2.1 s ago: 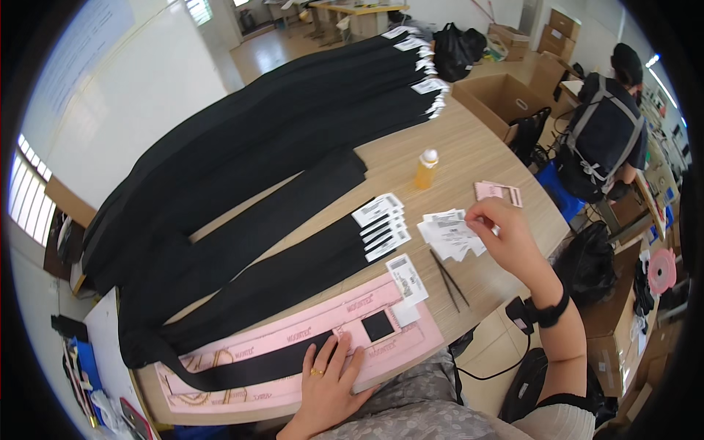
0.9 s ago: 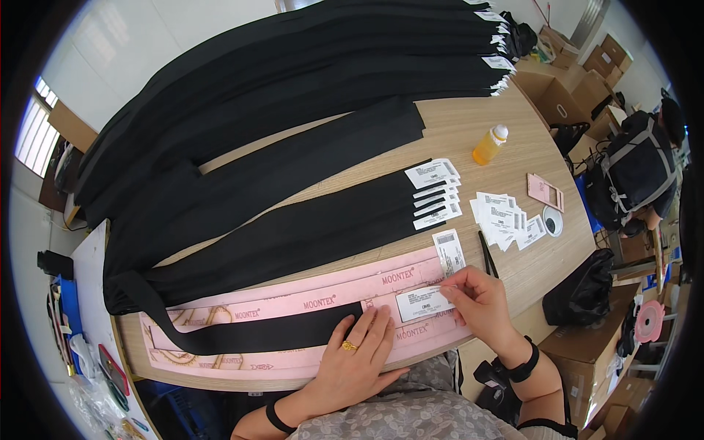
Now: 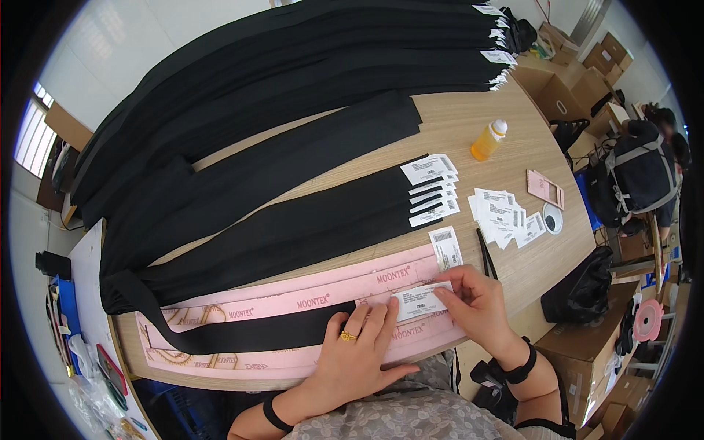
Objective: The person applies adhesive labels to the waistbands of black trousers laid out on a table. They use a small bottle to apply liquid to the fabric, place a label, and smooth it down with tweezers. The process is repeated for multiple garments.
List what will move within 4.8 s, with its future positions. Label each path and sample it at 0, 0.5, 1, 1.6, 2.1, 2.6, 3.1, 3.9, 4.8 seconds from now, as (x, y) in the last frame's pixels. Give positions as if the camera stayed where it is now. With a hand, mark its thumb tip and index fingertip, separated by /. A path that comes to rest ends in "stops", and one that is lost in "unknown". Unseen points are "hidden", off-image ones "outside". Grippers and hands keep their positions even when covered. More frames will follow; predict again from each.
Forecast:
black tweezers: (485, 253) (485, 253) (496, 278) (456, 295) (447, 302) (478, 304) (483, 263) (480, 250) (480, 250)
pink window template: (391, 305) (391, 305) (391, 305) (391, 305) (391, 305) (391, 305) (393, 309) (407, 310) (501, 277)
white printed label: (421, 300) (420, 298) (422, 298) (416, 301) (412, 302) (420, 298) (416, 301) (416, 301) (404, 299)
left hand: (413, 368)/(392, 307) (413, 363)/(396, 304) (412, 358)/(392, 303) (414, 356)/(395, 301) (416, 357)/(408, 302) (417, 357)/(411, 304) (364, 374)/(360, 318) (368, 348)/(370, 317) (399, 359)/(397, 315)
right hand: (437, 292)/(439, 283) (507, 274)/(487, 252) (498, 277)/(493, 270) (427, 299)/(430, 290) (421, 302)/(427, 296) (461, 304)/(459, 288) (489, 280)/(480, 256) (425, 323)/(420, 298) (408, 340)/(418, 287)

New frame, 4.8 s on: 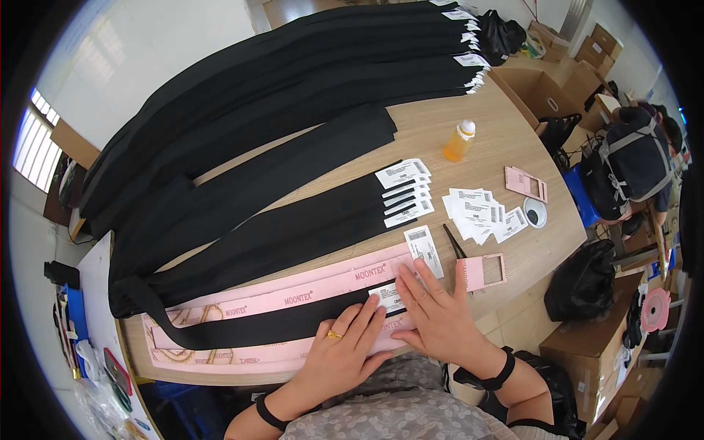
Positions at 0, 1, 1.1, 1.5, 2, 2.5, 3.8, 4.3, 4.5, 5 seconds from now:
white printed label: (388, 297) (410, 290) (411, 291) (408, 293) (423, 137) (407, 170) stops
long black fabric strip: (255, 329) (240, 327) (241, 327) (229, 307) (247, 241) (261, 238) (268, 222) stops
long black fabric strip: (253, 175) (253, 175) (253, 175) (253, 175) (253, 175) (259, 190) (262, 331) stops
left hand: (386, 355)/(380, 312) (215, 345)/(209, 314) (213, 348)/(211, 313) (180, 330)/(180, 295) (206, 273)/(198, 238) (226, 279)/(214, 246) (190, 341)/(197, 321) (343, 377)/(330, 330) (346, 375)/(330, 329) (348, 369)/(331, 330)
right hand: (394, 337)/(401, 285) (344, 348)/(336, 305) (345, 344)/(336, 302) (347, 327)/(331, 298) (373, 195)/(348, 175) (388, 151)/(382, 129) (406, 325)/(398, 317) (409, 320)/(403, 304) (409, 321)/(404, 305) (495, 294)/(494, 280)

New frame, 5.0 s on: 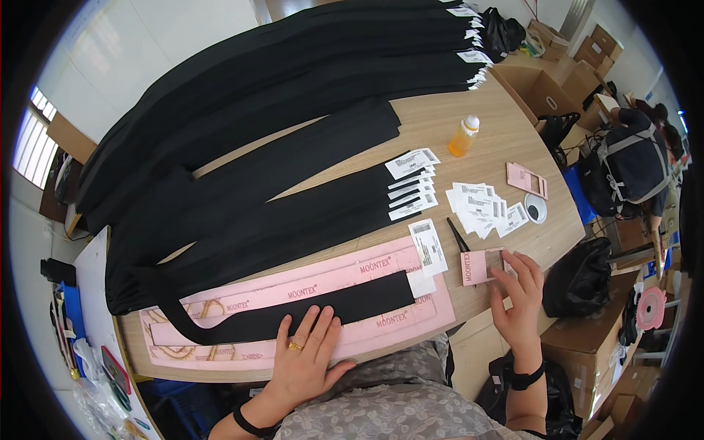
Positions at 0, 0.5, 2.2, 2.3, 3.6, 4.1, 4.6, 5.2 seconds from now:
small bottle of yellow glue: (463, 136) (463, 136) (463, 136) (463, 136) (463, 136) (463, 136) (463, 136) (471, 152)
pink window template: (484, 266) (429, 293) (374, 299) (374, 299) (372, 296) (374, 296) stops
long black fabric strip: (264, 323) (258, 325) (253, 327) stops
left hand: (350, 363)/(333, 324) (361, 359)/(348, 319) (358, 358)/(341, 317) (358, 358)/(341, 317) (360, 355)/(353, 316) (360, 356)/(353, 316) (363, 357)/(354, 314) (373, 359)/(355, 315)
right hand: (497, 288)/(496, 274) (454, 312)/(447, 303) (408, 316)/(393, 301) (407, 316)/(391, 301) (404, 322)/(387, 303) (423, 322)/(411, 310) (452, 267)/(445, 249) (458, 167)/(463, 145)

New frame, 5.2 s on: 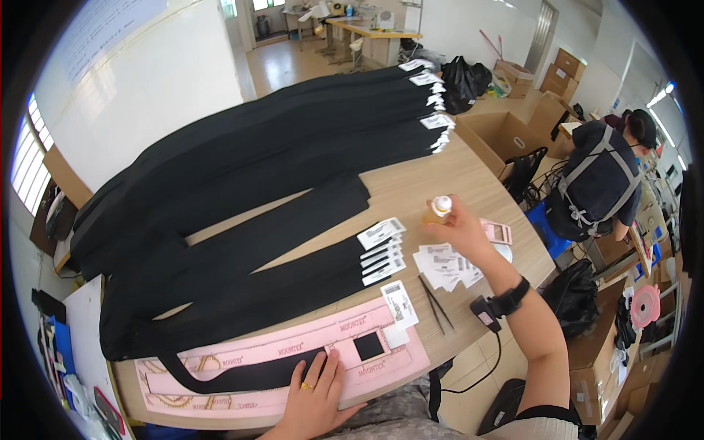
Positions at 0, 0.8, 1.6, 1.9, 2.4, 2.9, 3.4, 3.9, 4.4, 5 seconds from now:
small bottle of yellow glue: (437, 214) (408, 332) (400, 348) (386, 341) (400, 350) (399, 334) (382, 337) (384, 342) (387, 347) (374, 348)
left hand: (361, 404)/(341, 367) (370, 402)/(355, 364) stops
right hand: (426, 229)/(430, 208) (420, 334)/(412, 316) (394, 359)/(401, 336) (380, 354)/(387, 331) (392, 360)/(400, 340) (393, 344)/(401, 324) (380, 346)/(386, 326) (381, 349)/(388, 330) (385, 357)/(393, 335) (375, 358)/(381, 337)

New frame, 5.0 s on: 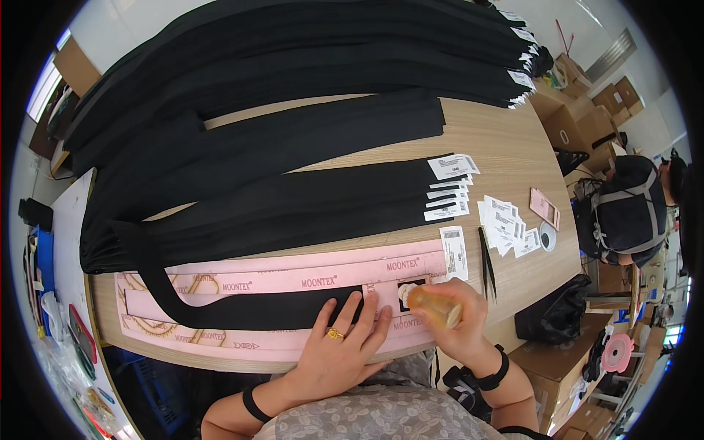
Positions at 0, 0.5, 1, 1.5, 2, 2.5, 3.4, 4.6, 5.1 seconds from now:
small bottle of yellow glue: (431, 304) (448, 314) (445, 316) (537, 194) (508, 157) stops
white printed label: hidden hidden hidden hidden hidden (495, 219) (513, 229) (422, 295) (423, 295)
left hand: (384, 361)/(386, 314) (385, 360)/(385, 314) (381, 362)/(381, 316) (376, 360)/(377, 313) (373, 357)/(374, 312) (370, 357)/(375, 309) (377, 358)/(373, 312) (394, 363)/(391, 310) (405, 360)/(393, 300)
right hand: (410, 312)/(426, 288) (423, 317)/(437, 300) (418, 324)/(433, 298) (518, 212)/(509, 186) (493, 177)/(500, 160) (501, 231)/(508, 224) (529, 236)/(529, 232) (443, 286)/(444, 287) (442, 287)/(443, 287)

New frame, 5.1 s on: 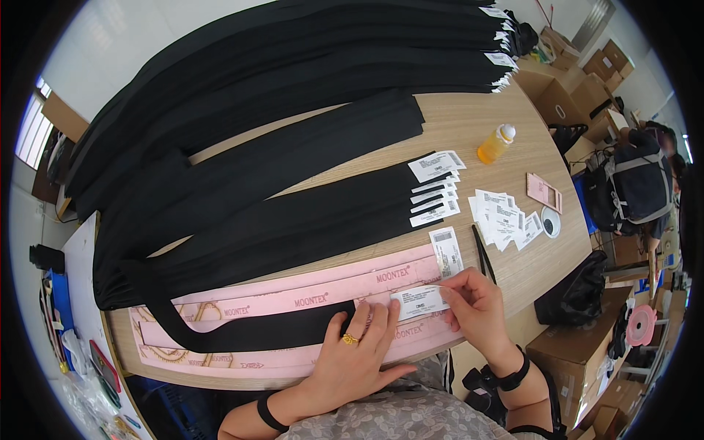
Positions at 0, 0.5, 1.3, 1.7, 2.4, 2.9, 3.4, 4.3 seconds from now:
black tweezers: (483, 253) (483, 253) (513, 292) (455, 299) (447, 299) (462, 318) (487, 266) (489, 243)
pink window template: (389, 305) (389, 305) (389, 305) (389, 305) (389, 305) (389, 305) (389, 305) (435, 293)
left hand: (411, 367)/(391, 309) (409, 364)/(390, 308) (408, 359)/(393, 305) (411, 356)/(392, 302) (415, 353)/(407, 302) (413, 354)/(413, 304) (393, 364)/(397, 323) (375, 355)/(376, 324)
right hand: (441, 291)/(442, 291) (457, 295)/(458, 278) (485, 289)/(488, 273) (431, 302)/(431, 294) (425, 301)/(430, 294) (439, 321)/(439, 308) (492, 270)/(480, 253) (432, 319)/(440, 295)

